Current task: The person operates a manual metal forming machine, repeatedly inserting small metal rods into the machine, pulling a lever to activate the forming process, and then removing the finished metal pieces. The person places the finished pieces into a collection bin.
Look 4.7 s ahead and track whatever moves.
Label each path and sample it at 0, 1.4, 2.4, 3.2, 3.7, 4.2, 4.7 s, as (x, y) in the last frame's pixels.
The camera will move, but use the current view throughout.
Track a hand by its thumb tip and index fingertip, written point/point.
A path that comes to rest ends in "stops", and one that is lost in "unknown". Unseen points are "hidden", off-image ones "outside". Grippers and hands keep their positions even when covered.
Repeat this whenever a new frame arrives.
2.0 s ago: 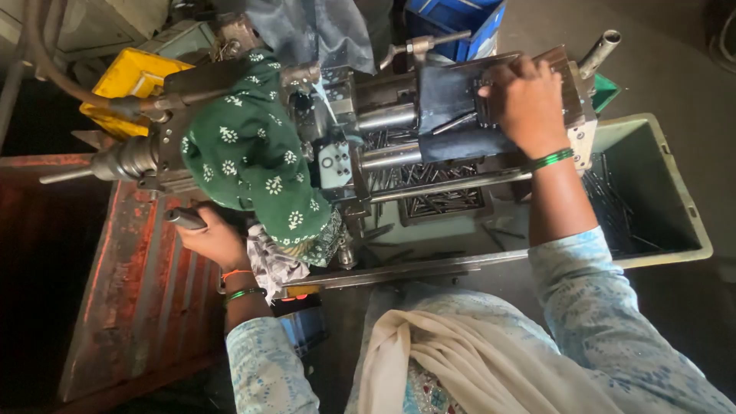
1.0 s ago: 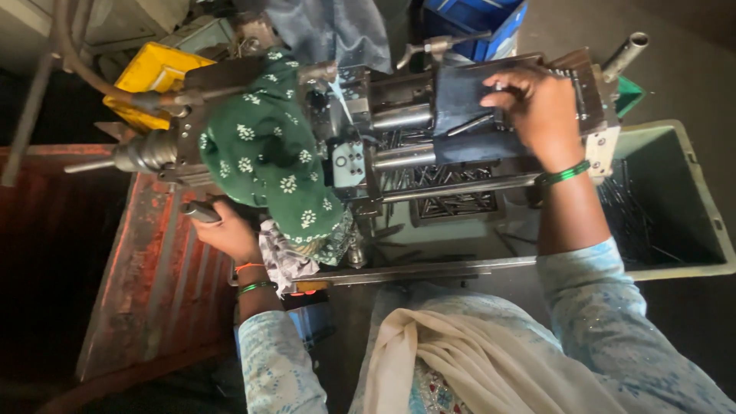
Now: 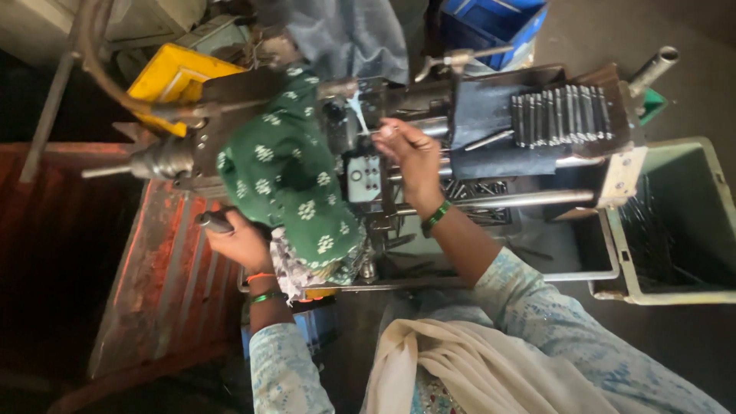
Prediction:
small steel rod: (489, 139) (489, 139) (456, 127) (493, 135) (488, 142) (487, 140) (481, 140)
left hand: (228, 210)/(226, 212) (223, 173)/(219, 179) (214, 218)/(206, 216) (195, 214)/(191, 211) (198, 213)/(199, 217) (195, 213)/(196, 215) (191, 218)/(192, 218)
right hand: (389, 130)/(385, 121) (369, 152)/(346, 120) (482, 126)/(471, 113) (494, 155)/(474, 136) (489, 167)/(468, 145) (492, 163)/(467, 144) (487, 159)/(463, 145)

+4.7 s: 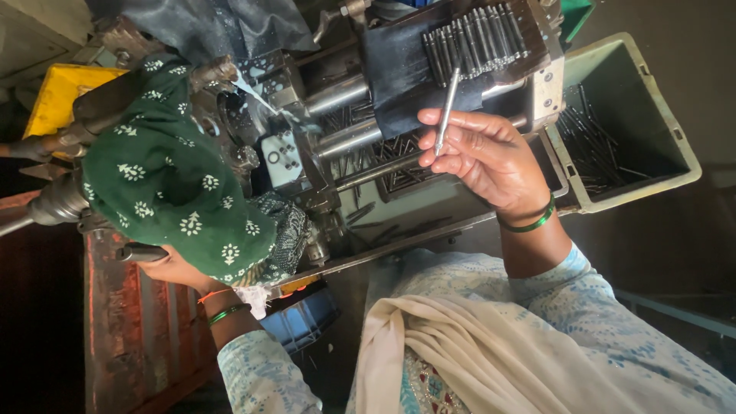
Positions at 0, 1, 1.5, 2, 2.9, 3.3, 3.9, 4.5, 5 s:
small steel rod: (446, 112) (443, 177) (448, 193) (453, 191) (415, 213) hidden hidden hidden (445, 74)
dirty white rag: (254, 298) (254, 298) (254, 298) (231, 287) (391, 242) (407, 239) (374, 258) (287, 280) (282, 267)
left hand: (150, 230)/(152, 229) (153, 222)/(154, 225) (185, 248)/(169, 263) (280, 258)/(255, 249) (402, 261)/(402, 241) (397, 247)/(393, 229) (378, 259)/(378, 243) (298, 287)/(283, 277) (301, 270)/(276, 260)
right hand: (457, 130)/(430, 115) (454, 191)/(442, 177) (455, 201)/(448, 194) (456, 200)/(454, 186) (421, 210)/(410, 216) (392, 248)/(371, 253) (398, 253)/(395, 251) (467, 63)/(468, 48) (475, 89)/(479, 37)

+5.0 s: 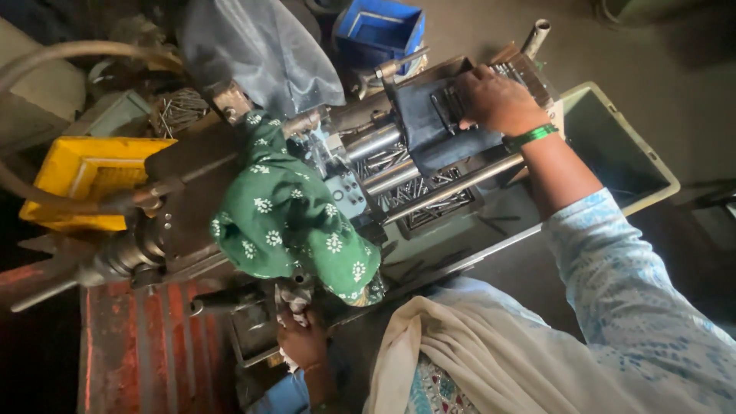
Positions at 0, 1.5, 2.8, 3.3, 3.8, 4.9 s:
small steel rod: (440, 113) (440, 113) (440, 113) (440, 113) hidden (487, 152)
small steel rod: hidden (339, 156) (331, 155) (381, 121) (428, 116) (445, 133)
dirty white rag: (294, 308) (276, 301) (289, 300) (292, 298) (287, 304) (291, 307)
left hand: (309, 309)/(283, 302) (296, 298)/(274, 297) (295, 305)/(281, 290) (297, 303)/(283, 290) stops
right hand: (462, 127)/(460, 85) (344, 157)/(344, 155) (331, 150)/(339, 154) (378, 132)/(381, 132) (425, 101)/(433, 93) (490, 144)/(481, 145)

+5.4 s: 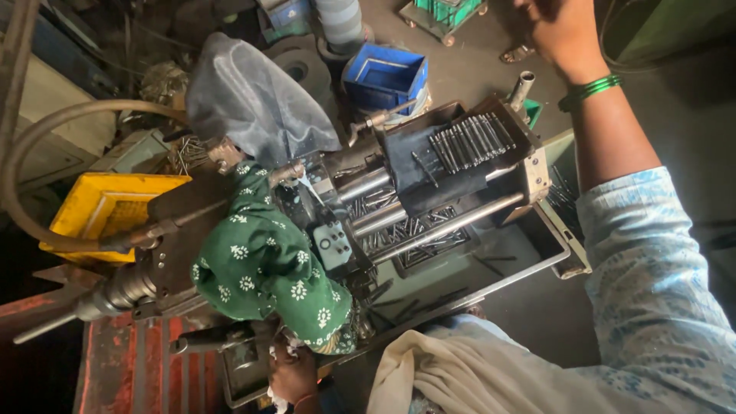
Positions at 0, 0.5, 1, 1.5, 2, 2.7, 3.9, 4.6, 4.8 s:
small steel rod: (425, 169) (425, 169) (425, 169) (422, 162) (387, 169) (331, 181) hidden hidden hidden
dirty white rag: (287, 348) (286, 348) (289, 343) (293, 340) (292, 344) (298, 336) (293, 349) stops
right hand: (528, 7)/(525, 2) outside/(480, 9) (477, 8)/(469, 27) (417, 167)/(428, 150) (479, 22)/(472, 40) (348, 173)/(348, 167) (418, 132)/(414, 134) (509, 46)/(509, 43) (502, 45)/(501, 44)

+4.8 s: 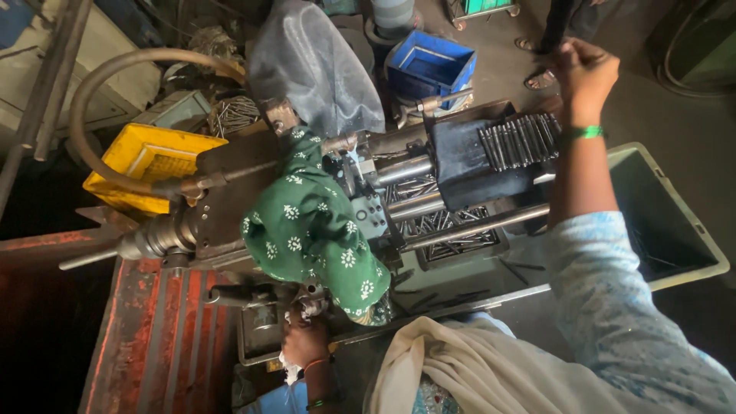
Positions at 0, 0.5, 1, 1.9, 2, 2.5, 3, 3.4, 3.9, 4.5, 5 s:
small steel rod: hidden (382, 172) (385, 178) (383, 167) (383, 168) (387, 173) (377, 172) (374, 175) (378, 169) (388, 143) (384, 174)
right hand: (564, 37)/(563, 36) (401, 156)/(392, 156) (399, 167)/(391, 163) (395, 169)/(388, 165) (394, 168)/(388, 164) (400, 160)/(394, 156) (401, 159)/(392, 156) (393, 165)/(386, 161) (403, 157)/(395, 156) (416, 125)/(405, 129) (400, 158)/(392, 162)

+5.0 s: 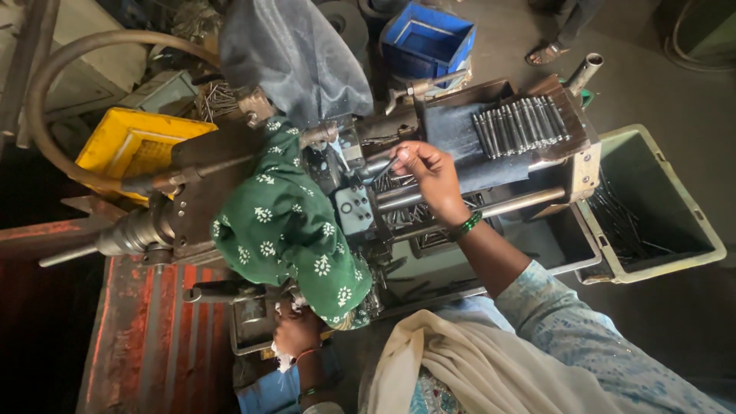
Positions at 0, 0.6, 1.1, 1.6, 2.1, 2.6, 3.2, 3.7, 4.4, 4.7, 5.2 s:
small steel rod: (385, 168) (383, 175) (384, 175) (384, 175) (386, 174) (411, 120) (383, 161) (386, 166) (380, 171) (385, 173) (379, 167)
dirty white rag: (294, 307) (296, 304) (297, 302) (297, 300) (298, 298) (300, 296) (300, 298) (303, 296) (310, 298) stops
right hand: (402, 152)/(394, 156) (395, 165)/(388, 164) (395, 165)/(388, 164) (396, 163)/(389, 162) (398, 163)/(391, 162) (443, 116)/(433, 112) (408, 148)/(398, 147) (407, 152)/(397, 150) (400, 151)/(391, 151) (405, 154)/(397, 153) (404, 161)/(397, 156)

